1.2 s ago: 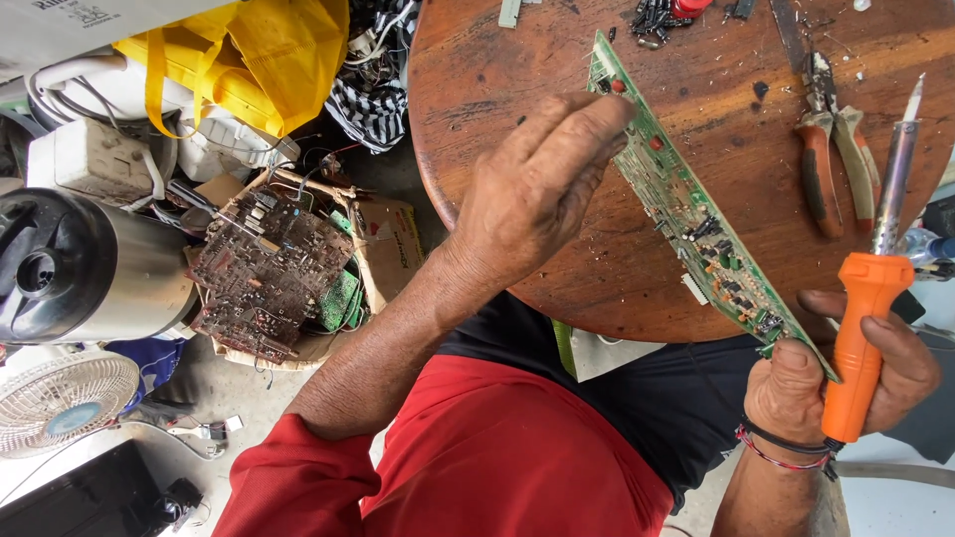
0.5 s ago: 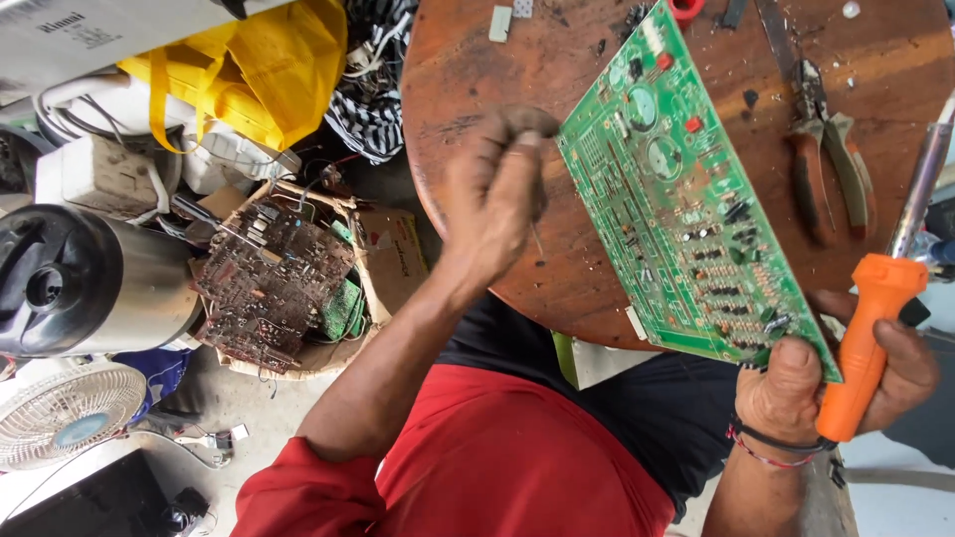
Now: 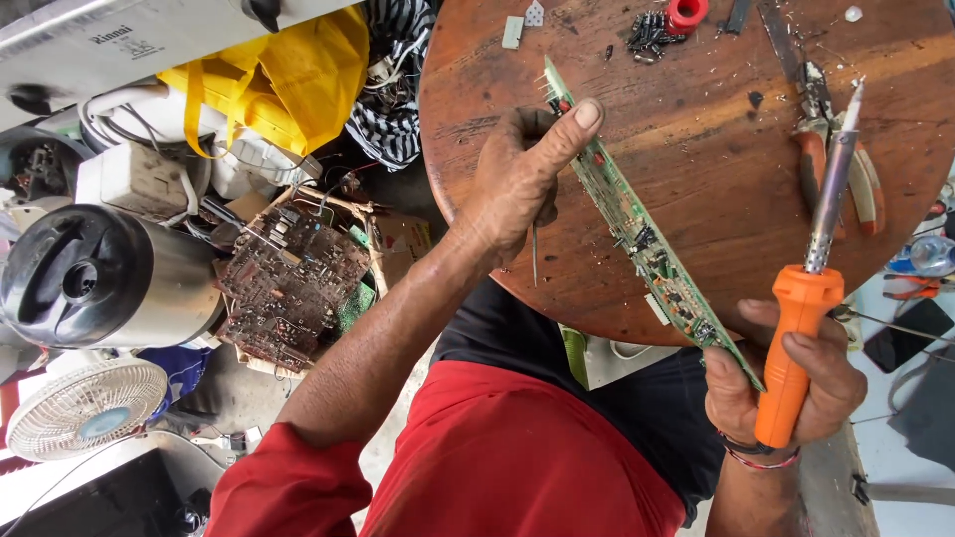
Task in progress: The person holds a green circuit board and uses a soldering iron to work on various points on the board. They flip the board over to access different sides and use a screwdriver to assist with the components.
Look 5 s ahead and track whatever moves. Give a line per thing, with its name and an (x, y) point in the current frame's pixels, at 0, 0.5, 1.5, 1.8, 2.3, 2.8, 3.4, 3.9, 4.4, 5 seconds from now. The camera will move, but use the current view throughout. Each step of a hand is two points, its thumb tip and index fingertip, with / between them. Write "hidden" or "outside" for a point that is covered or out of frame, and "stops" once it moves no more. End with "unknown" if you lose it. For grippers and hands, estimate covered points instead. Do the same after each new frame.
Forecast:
green circuit board: (642, 231) (635, 241) (643, 227) (643, 227) (645, 227) (648, 220) (600, 250) (554, 260) (544, 248) (543, 250)
orange-handled soldering iron: (807, 286) (795, 287) (810, 273) (809, 273) (810, 272) (815, 264) (733, 296) (671, 283) (615, 267) (606, 272)
small blue-handled screwdriver: (534, 242) (533, 249) (528, 128) (533, 131) (575, 124) (571, 120) (512, 156) (438, 202) (440, 201) (438, 213)
left hand: (586, 112)/(563, 133) (584, 116)/(572, 160) (528, 136)/(513, 95) (530, 142)/(520, 108) (565, 134)/(573, 102) (565, 136)/(570, 101) (515, 168)/(514, 135) (426, 209)/(428, 191) (422, 211)/(421, 204) (417, 221)/(412, 217)
right hand: (718, 361)/(796, 345) (707, 359)/(782, 342) (727, 349)/(803, 323) (728, 350)/(805, 328) (725, 348)/(801, 331) (732, 345)/(808, 321) (660, 384)/(722, 351) (665, 333)/(676, 315) (631, 322)/(636, 286) (624, 313)/(633, 281)

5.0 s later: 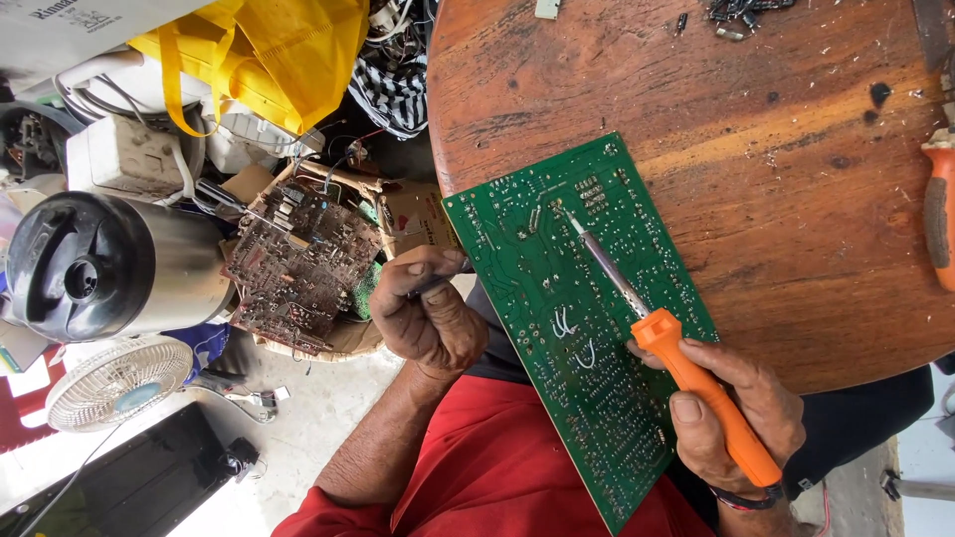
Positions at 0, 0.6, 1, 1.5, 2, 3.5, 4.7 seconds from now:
green circuit board: (582, 316) (583, 310) (585, 311) (587, 311) (586, 312) (849, 325) (882, 338)
orange-handled soldering iron: (658, 331) (637, 325) (636, 320) (640, 318) (638, 316) outside outside
small blue-handled screwdriver: (451, 273) (449, 271) (451, 268) (453, 267) (454, 266) (502, 264) (789, 219)
left hand: (425, 286)/(419, 279) (430, 277)/(418, 274) (428, 278)/(416, 271) (434, 277)/(421, 269) (433, 273)/(422, 265) (459, 286)/(442, 262) (771, 239)/(822, 190)
right hand: (678, 392)/(691, 344) (660, 388)/(670, 338) (659, 383)/(665, 334) (662, 381)/(669, 333) (660, 379)/(668, 333) outside outside

